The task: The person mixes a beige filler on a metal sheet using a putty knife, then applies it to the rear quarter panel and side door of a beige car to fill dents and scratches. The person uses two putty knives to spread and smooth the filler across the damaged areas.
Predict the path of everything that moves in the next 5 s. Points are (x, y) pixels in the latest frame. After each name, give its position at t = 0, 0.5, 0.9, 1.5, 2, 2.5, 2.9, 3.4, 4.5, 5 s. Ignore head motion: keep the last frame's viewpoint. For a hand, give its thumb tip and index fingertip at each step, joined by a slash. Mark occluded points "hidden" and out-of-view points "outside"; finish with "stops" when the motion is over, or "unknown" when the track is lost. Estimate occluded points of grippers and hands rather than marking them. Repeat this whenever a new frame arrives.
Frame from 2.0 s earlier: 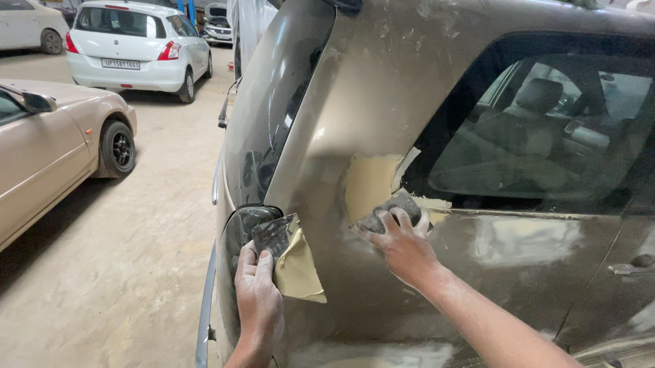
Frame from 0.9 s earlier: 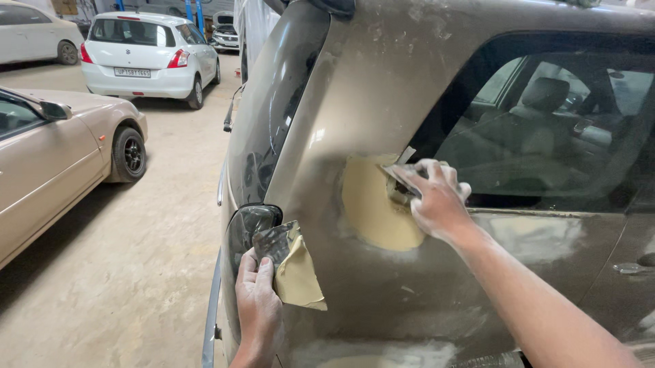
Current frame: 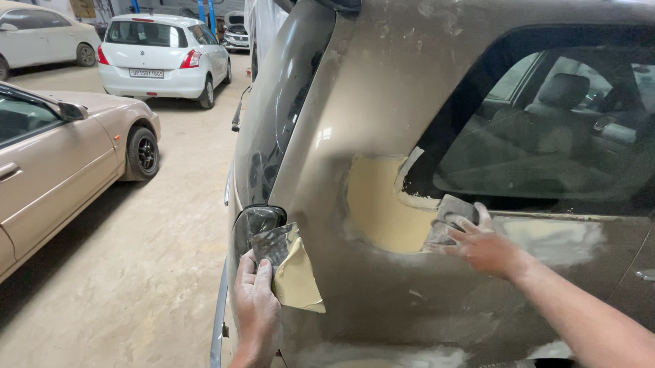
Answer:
metal putty blade loaded with beige filler: (287, 268) (340, 318) (369, 343) (318, 323) (303, 330) (287, 336) (288, 339) (295, 344) outside (447, 323)
grey metal putty spreader: (450, 225) (436, 309) (390, 349) (437, 367) outside outside (464, 306) (419, 346) outside outside
left hand: (265, 259)/(273, 245) (320, 304)/(328, 293) (354, 329)/(359, 317) (302, 311)/(309, 296) (285, 320)/(292, 307) (270, 326)/(279, 314) (273, 329)/(280, 319) (295, 329)/(301, 319) (453, 342)/(460, 323) (436, 306)/(442, 291)
right hand: (468, 251)/(426, 246) (444, 335)/(433, 296) (396, 359)/(380, 330) outside/(408, 337) outside/(433, 342) outside/(442, 346) (456, 315)/(472, 291) (424, 349)/(441, 325) outside outside

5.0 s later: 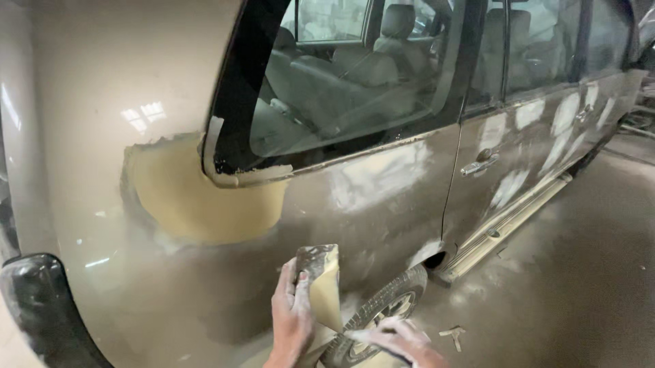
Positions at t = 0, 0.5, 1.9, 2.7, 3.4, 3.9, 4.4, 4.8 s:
metal putty blade loaded with beige filler: (320, 285) (311, 245) (334, 245) (333, 245) (333, 248) (339, 247) (332, 246) (333, 248)
grey metal putty spreader: (377, 342) (427, 237) (374, 202) (372, 182) (392, 170) (392, 176) (384, 207) (395, 180)
left hand: (306, 274)/(310, 256) (290, 231)/(291, 217) (313, 236)/(314, 220) (312, 235)/(313, 219) (313, 238)/(314, 222) (319, 237)/(319, 222) (312, 236)/(314, 221) unknown
right hand: (391, 363)/(374, 332) (448, 240)/(432, 214) (372, 222)/(351, 200) (370, 208)/(352, 186) (387, 194)/(374, 174) (393, 200)/(378, 178) (384, 223)/(371, 203) (392, 198)/(383, 180)

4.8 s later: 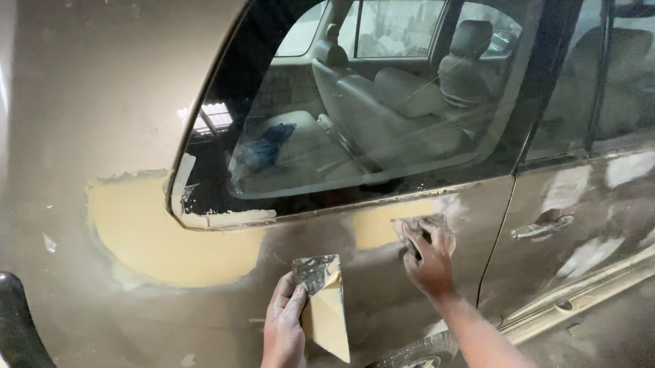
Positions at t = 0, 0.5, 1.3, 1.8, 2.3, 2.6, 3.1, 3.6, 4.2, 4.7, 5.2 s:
metal putty blade loaded with beige filler: (322, 304) (324, 305) (310, 300) (312, 307) (318, 307) (307, 308) (318, 304) (302, 306) (291, 315) stops
grey metal putty spreader: (421, 231) (443, 229) (421, 269) (438, 213) (458, 245) (436, 224) (371, 248) (463, 248) (469, 250) (472, 249) (460, 240)
right hand: (413, 251)/(406, 228) (437, 234)/(448, 210) (442, 263)/(428, 248) (442, 235)/(431, 212) (449, 259)/(452, 226) (429, 242)/(436, 203) (369, 275)/(369, 226) (457, 260)/(469, 227) (463, 263)/(476, 231) (478, 243)/(478, 223) (471, 240)/(475, 222)

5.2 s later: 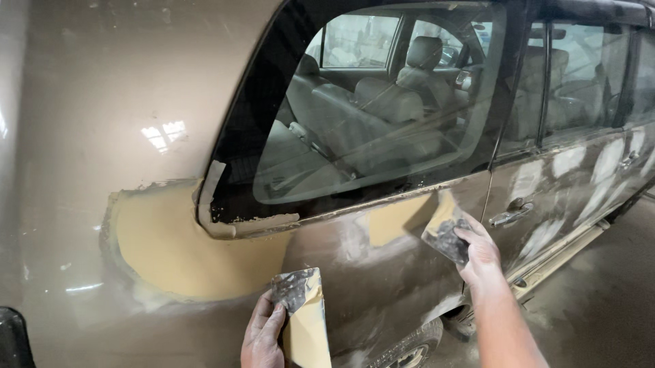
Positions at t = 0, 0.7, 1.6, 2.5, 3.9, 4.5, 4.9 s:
metal putty blade loaded with beige filler: (303, 319) (309, 318) (309, 321) outside (327, 314) (340, 273) (334, 254)
grey metal putty spreader: (448, 231) (459, 236) (377, 266) outside (438, 295) (391, 219) (392, 246)
left hand: (281, 306)/(286, 283) (286, 304)/(290, 282) (285, 306)/(290, 285) (349, 354)/(356, 336) (305, 307)/(306, 288) (321, 257)/(323, 239) (317, 237)/(317, 222)
right hand: (459, 230)/(460, 214) (465, 234)/(465, 221) (384, 265)/(381, 250) outside (447, 305)/(421, 276) (382, 241)/(377, 217) (389, 263)/(377, 244)

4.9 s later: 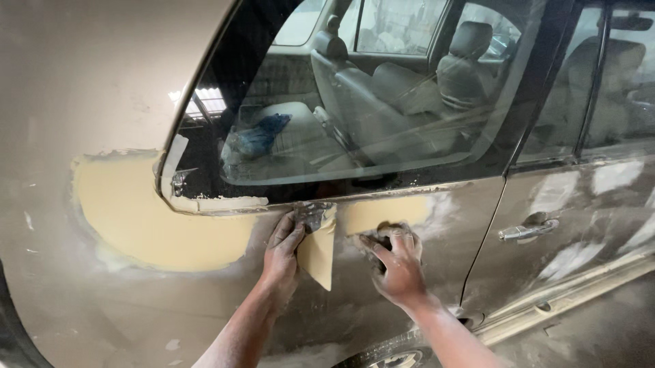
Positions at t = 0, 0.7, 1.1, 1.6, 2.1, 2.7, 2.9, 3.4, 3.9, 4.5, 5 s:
metal putty blade loaded with beige filler: (316, 243) (308, 242) (305, 242) (304, 245) (303, 244) (299, 245) (299, 244) (307, 246) (314, 255) stops
grey metal putty spreader: (381, 244) (375, 219) (385, 235) (392, 211) (406, 236) (411, 224) (416, 248) (441, 223) (389, 223) (437, 218) (431, 217)
left hand: (300, 225)/(305, 210) (294, 225)/(298, 207) (292, 224)/(297, 206) (290, 228)/(294, 208) (290, 228)/(296, 209) (287, 229)/(293, 211) (287, 229)/(291, 210) (294, 227)/(301, 211) (305, 233)/(316, 221) stops
right hand: (375, 261)/(364, 240) (360, 243)/(353, 225) (375, 256)/(364, 236) (378, 233)/(372, 208) (399, 256)/(388, 231) (401, 245)/(397, 223) (410, 267)/(404, 240) (431, 231)/(441, 206) (373, 237)/(391, 207) (421, 232)/(439, 199) (414, 229)/(434, 195)

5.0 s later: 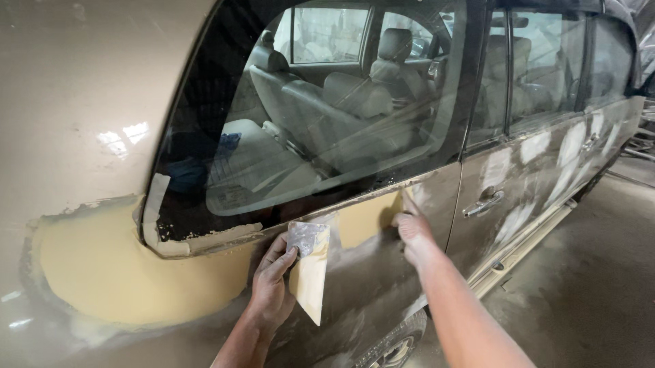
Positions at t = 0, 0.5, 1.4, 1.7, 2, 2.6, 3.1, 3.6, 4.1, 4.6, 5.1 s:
metal putty blade loaded with beige filler: (308, 269) (317, 266) (296, 293) (310, 320) (303, 326) (320, 329) (319, 327) (323, 319) (322, 280) (282, 289) (292, 294)
grey metal putty spreader: (405, 210) (342, 263) (426, 274) (405, 287) (391, 285) (351, 252) (347, 241) (353, 252) (350, 273) (350, 267) (345, 223)
left hand: (294, 248)/(304, 232) (305, 245)/(316, 227) (283, 271)/(294, 256) (297, 298)/(310, 285) (291, 308)/(307, 292) (305, 312)/(317, 297) (302, 314)/(310, 296) (304, 303)/(311, 284) (303, 270)/(304, 251) (263, 283)/(262, 267) (271, 287)/(272, 268)
right hand: (394, 224)/(403, 188) (310, 256)/(319, 242) (428, 272)/(430, 247) (402, 289)/(409, 259) (389, 288)/(395, 259) (357, 276)/(339, 248) (341, 258)/(324, 243) (359, 273)/(342, 251) (368, 297)/(334, 265) (375, 295)/(334, 274) (343, 251)/(318, 226)

